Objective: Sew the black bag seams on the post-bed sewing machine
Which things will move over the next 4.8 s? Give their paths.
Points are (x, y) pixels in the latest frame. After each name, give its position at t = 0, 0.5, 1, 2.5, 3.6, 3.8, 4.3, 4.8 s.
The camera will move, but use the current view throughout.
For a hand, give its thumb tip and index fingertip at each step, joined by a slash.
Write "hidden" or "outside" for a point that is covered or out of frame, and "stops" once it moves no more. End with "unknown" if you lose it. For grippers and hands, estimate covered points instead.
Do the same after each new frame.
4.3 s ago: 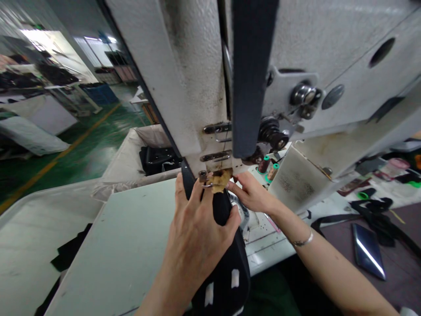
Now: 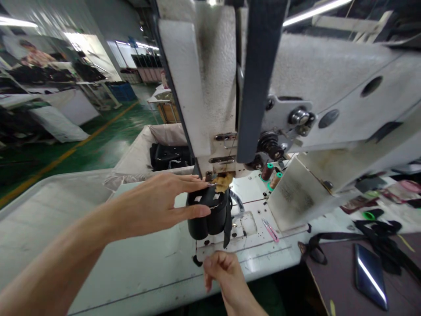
black bag piece with white tabs: (206, 211) (201, 213) (202, 208) (207, 196) (207, 193) (207, 195) (207, 201) (199, 200)
left hand: (210, 203)/(211, 187) (202, 196)/(209, 195) unknown
right hand: (210, 250)/(210, 263) (211, 211)/(229, 198) (211, 210)/(229, 201) (217, 209)/(227, 197) (220, 214)/(227, 198) (222, 211)/(227, 196) (223, 203)/(226, 189) (209, 197)/(222, 187)

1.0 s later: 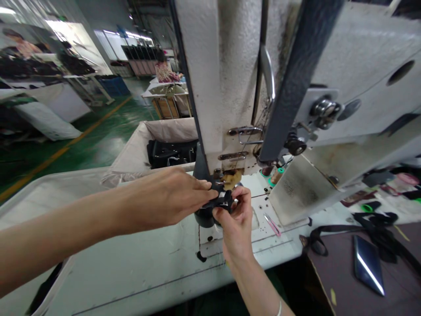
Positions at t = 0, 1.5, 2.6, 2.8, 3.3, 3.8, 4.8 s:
black bag piece with white tabs: (207, 206) (212, 195) (212, 191) (212, 193) (213, 199) (203, 199) (177, 206)
right hand: (217, 209)/(235, 199) (223, 207)/(233, 195) (226, 212)/(232, 196) (228, 209)/(232, 194) (229, 201)/(231, 186) (214, 195)/(226, 184) (228, 201)/(230, 190)

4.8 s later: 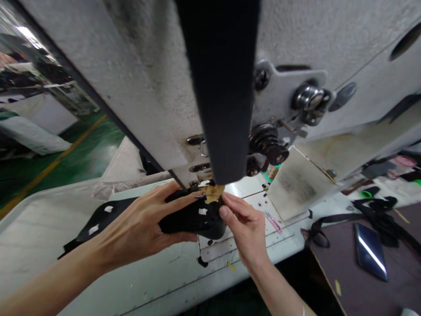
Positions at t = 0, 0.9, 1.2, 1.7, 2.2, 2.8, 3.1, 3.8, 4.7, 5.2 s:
black bag piece with white tabs: (161, 221) (141, 222) (142, 231) (137, 229) (138, 231) (140, 229) (139, 229) (134, 238) (128, 259) (170, 268)
left hand: (192, 231)/(201, 194) (200, 223)/(204, 193) (192, 225)/(203, 195) (183, 222)/(209, 212) (186, 222)/(213, 213) (184, 221)/(211, 211) (186, 222)/(211, 207) (189, 219)/(209, 201) (195, 222)/(209, 199) (198, 232)/(212, 198)
right hand: (219, 209)/(221, 195) (215, 217)/(223, 194) (212, 214)/(222, 192) (221, 210)/(225, 197) (222, 210)/(224, 201) (219, 217)/(223, 200) (220, 214)/(222, 198) (222, 215)/(221, 194) (221, 212)/(221, 189) (223, 211)/(221, 189)

